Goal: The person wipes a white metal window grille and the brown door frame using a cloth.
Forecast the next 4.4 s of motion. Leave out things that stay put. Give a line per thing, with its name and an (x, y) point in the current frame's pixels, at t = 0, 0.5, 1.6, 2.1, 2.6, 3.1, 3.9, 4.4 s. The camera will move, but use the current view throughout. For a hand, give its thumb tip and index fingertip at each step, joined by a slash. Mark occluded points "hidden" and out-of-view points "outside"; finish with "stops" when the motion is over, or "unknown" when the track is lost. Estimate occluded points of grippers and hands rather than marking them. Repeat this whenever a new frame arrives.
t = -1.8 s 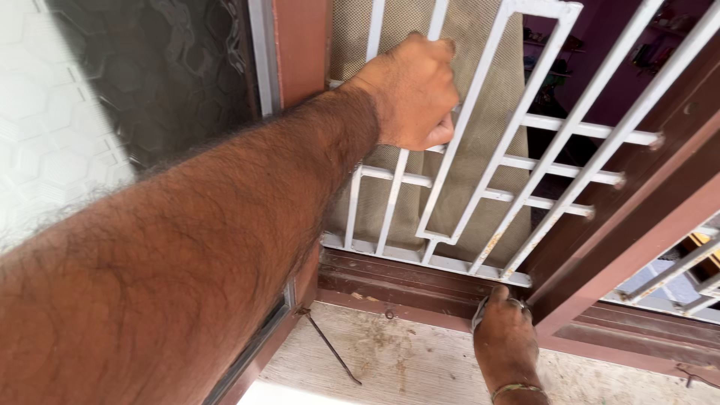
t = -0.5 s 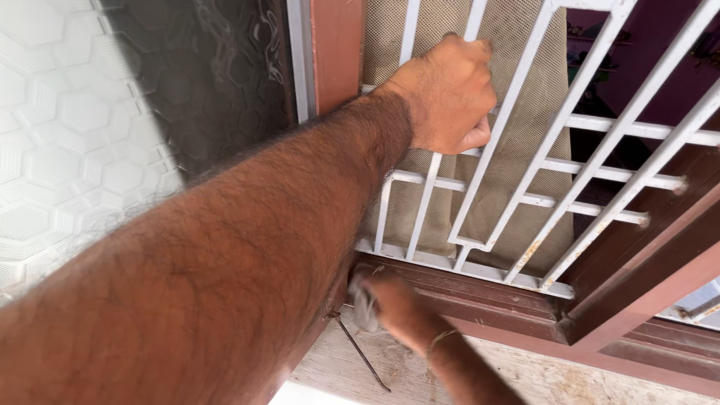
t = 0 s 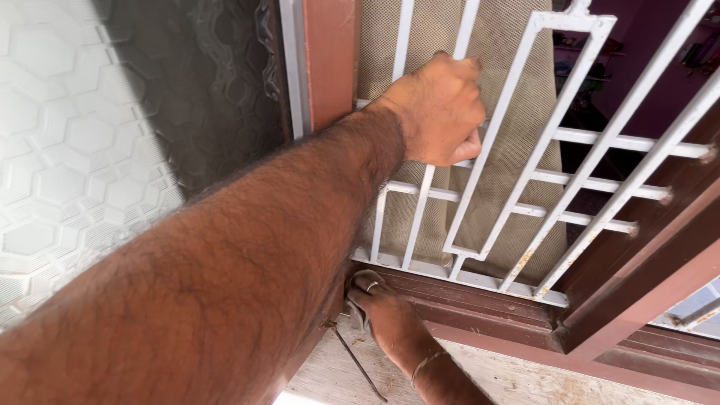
grey cleaning cloth: (359, 301) (430, 317) (507, 311) (498, 307) (485, 306) (502, 311) (545, 293) (533, 285)
left hand: (466, 131)/(430, 124) (459, 138)/(432, 122) (468, 128)/(421, 103) (502, 172)/(451, 97) (495, 167)/(478, 92) (487, 157)/(479, 88) (483, 156)/(476, 97) (481, 156)/(477, 96)
right hand: (361, 311)/(347, 296) (452, 332)/(428, 296) (526, 314)/(511, 293) (516, 311)/(501, 290) (484, 319)/(479, 286) (507, 321)/(495, 290) (551, 299)/(568, 267) (532, 311)/(539, 251)

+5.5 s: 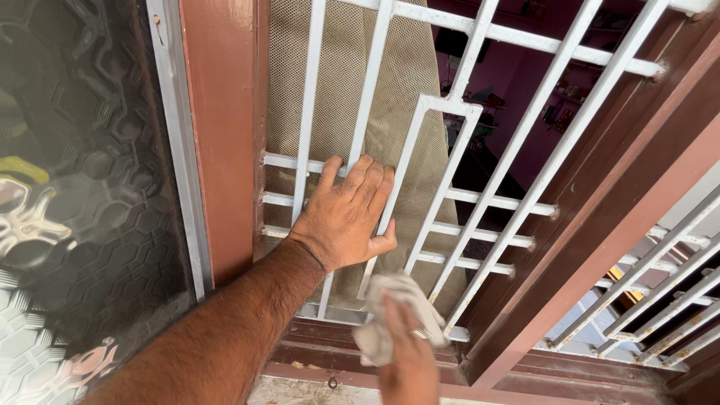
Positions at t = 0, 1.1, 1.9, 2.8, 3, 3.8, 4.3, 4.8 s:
grey cleaning cloth: (394, 315) (345, 327) (307, 341) (284, 346) (285, 343) (279, 356) (291, 348) (276, 336)
left hand: (390, 222)/(386, 173) (388, 223)/(388, 171) (385, 229)/(385, 176) (395, 231)/(392, 163) (343, 217)/(375, 169) (293, 224)/(368, 167) (288, 243)/(374, 168) (289, 249)/(372, 172)
right hand: (394, 351)/(390, 297) (333, 332)/(335, 304) (280, 363)/(274, 334) (292, 350)/(275, 322) (294, 356)/(272, 332) (292, 374)/(262, 355) (300, 376)/(278, 344) (293, 367)/(263, 351)

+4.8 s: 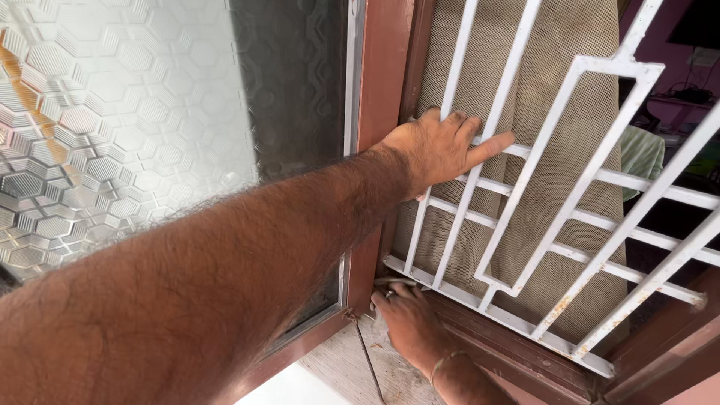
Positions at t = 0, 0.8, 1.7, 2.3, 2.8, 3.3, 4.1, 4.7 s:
grey cleaning cloth: (391, 287) (393, 305) (398, 319) (434, 317) (491, 361) outside (486, 373) (499, 372)
right hand: (399, 318)/(378, 295) (386, 345)/(368, 332) (413, 354)/(383, 326) (455, 357)/(418, 329) (497, 401)/(470, 366) outside/(548, 384) (468, 403)/(469, 365) (492, 394)/(497, 368)

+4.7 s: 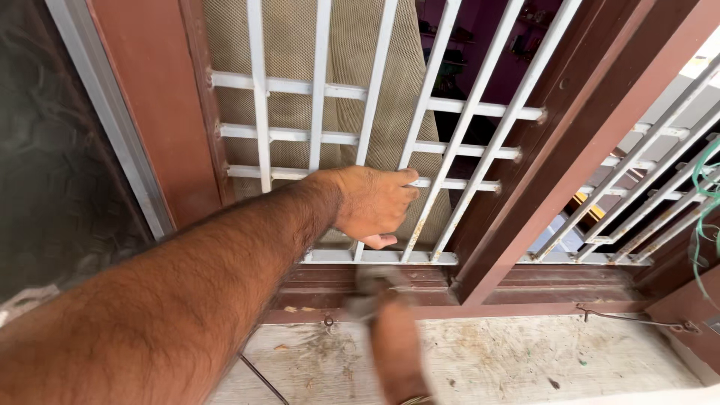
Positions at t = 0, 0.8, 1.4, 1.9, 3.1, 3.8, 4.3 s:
grey cleaning cloth: (377, 289) (418, 296) (438, 308) (489, 233) (500, 184) (545, 118) (514, 159)
left hand: (393, 246)/(368, 205) (386, 249)/(363, 209) (383, 246)/(363, 207) (386, 246)/(357, 207) (385, 257)/(357, 218) (384, 253)/(356, 213) (420, 183)/(472, 147)
right hand: (378, 310)/(374, 287) (423, 308)/(422, 286) (442, 313)/(450, 303) (462, 258)/(513, 225) (493, 217)/(489, 181) (530, 186)/(519, 121) (503, 246)/(489, 170)

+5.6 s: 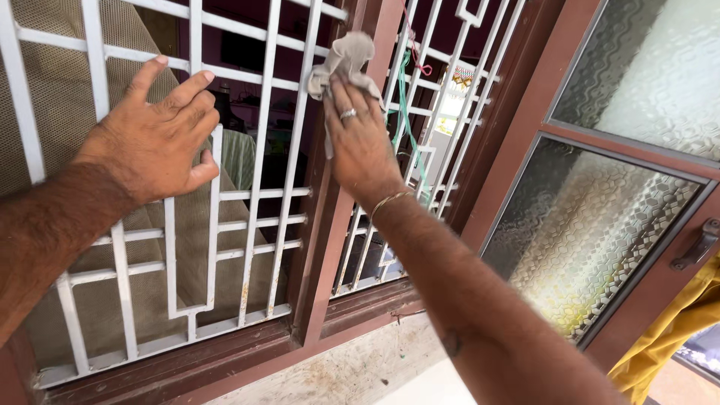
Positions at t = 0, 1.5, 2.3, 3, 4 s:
grey cleaning cloth: (343, 70) (299, 201) (284, 150) (267, 174) (324, 124)
left hand: (212, 165)/(196, 114) (230, 171)/(196, 117) (231, 167)/(198, 111) (226, 176)/(201, 117) (232, 170)/(203, 113)
right hand: (340, 141)/(326, 92) (328, 241)/(290, 208) (287, 198)/(266, 169) (297, 217)/(273, 194) (343, 179)/(323, 140)

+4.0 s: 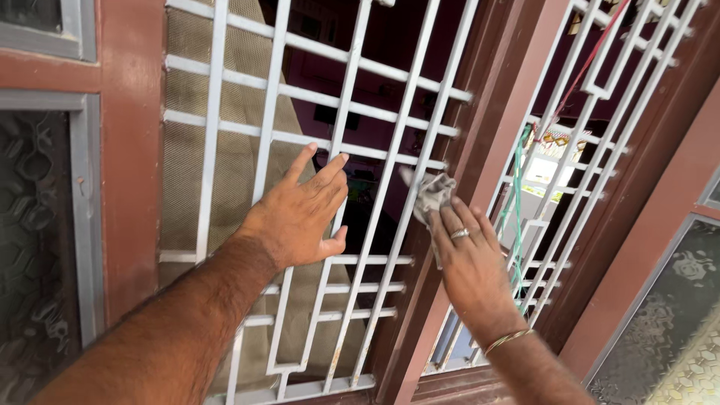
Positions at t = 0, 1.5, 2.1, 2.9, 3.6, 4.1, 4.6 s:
grey cleaning cloth: (432, 196) (384, 300) (381, 297) (391, 342) (390, 324) (381, 398) (394, 311)
left hand: (346, 236)/(329, 183) (343, 230)/(325, 184) (345, 249)/(341, 227) stops
right hand: (447, 252)/(430, 212) (405, 343)/(389, 312) (392, 333)/(388, 310) (396, 334)/(389, 308) (425, 325)/(405, 307) (391, 383)/(379, 371) (413, 314)/(397, 298)

